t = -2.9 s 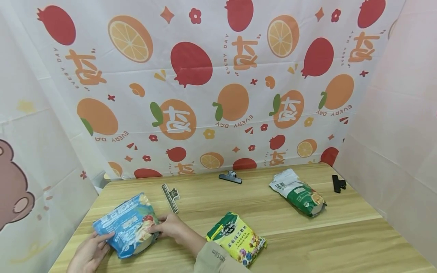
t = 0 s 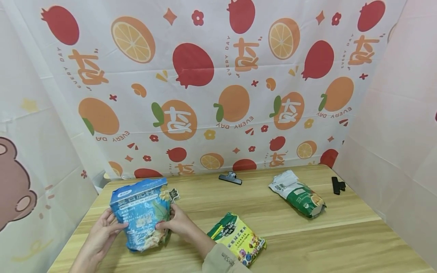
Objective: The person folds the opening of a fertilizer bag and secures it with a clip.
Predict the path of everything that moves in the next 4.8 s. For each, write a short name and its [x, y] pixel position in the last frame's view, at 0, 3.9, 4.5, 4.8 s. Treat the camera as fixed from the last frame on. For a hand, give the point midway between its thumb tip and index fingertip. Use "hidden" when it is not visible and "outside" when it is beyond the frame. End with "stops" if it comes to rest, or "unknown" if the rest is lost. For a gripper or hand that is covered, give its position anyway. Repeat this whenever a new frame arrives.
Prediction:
left hand: [110, 215] [106, 207] [111, 202] [114, 206]
right hand: [149, 216] [146, 201] stops

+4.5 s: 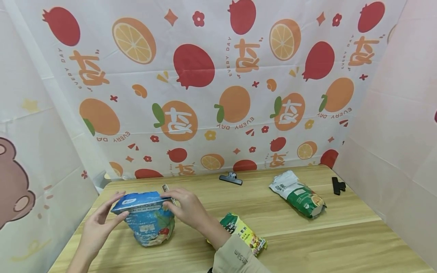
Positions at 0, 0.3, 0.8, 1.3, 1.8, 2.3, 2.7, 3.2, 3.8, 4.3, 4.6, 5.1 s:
blue fertilizer bag: [148, 220] [149, 221] [149, 223] [149, 222] [149, 223] [149, 224] [148, 225] [148, 226] [149, 226] [150, 232] stops
left hand: [112, 202] [115, 207] [114, 209] [113, 209] [113, 207] [122, 207] [131, 211] [131, 213] [131, 213] [136, 220] stops
right hand: [148, 201] [149, 201] [150, 201] [150, 199] [150, 199] [141, 206] [139, 209] [140, 208] [140, 207] [139, 215] stops

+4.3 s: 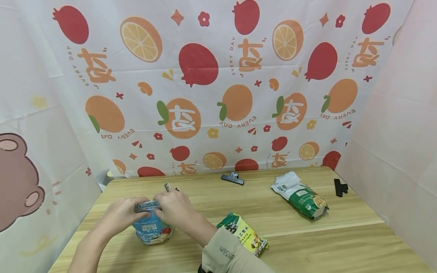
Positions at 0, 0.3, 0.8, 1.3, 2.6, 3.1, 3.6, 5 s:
left hand: [139, 213] [139, 214] [138, 214] [139, 209] [125, 207] [121, 208] [115, 206] [132, 211]
right hand: [142, 208] [143, 209] [143, 208] [141, 206] [147, 203] [147, 203] [150, 201] [138, 206]

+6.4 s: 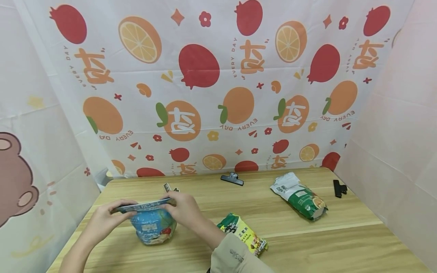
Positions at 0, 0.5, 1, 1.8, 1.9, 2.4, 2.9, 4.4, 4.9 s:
blue fertilizer bag: [152, 224] [152, 222] [154, 218] stops
long patterned metal clip: [169, 189] [169, 189] [169, 189] [169, 189] [169, 189] [169, 189] [170, 192] [182, 203] [187, 215]
left hand: [125, 209] [122, 217] [123, 216] [117, 203] stops
right hand: [146, 205] [154, 209] [155, 203] [162, 204] [168, 201] [171, 199] [166, 207] [169, 201] [171, 205]

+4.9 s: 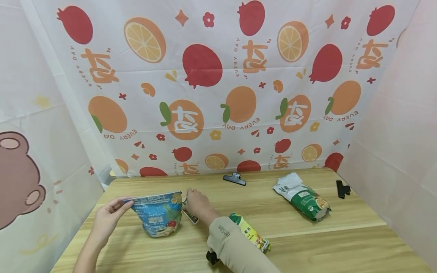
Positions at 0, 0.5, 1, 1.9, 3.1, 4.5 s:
long patterned metal clip: [189, 213] [190, 214] [192, 212] [187, 172] [148, 180] [145, 199]
right hand: [173, 203] [177, 205] [178, 204] [180, 167] [146, 176] [135, 196]

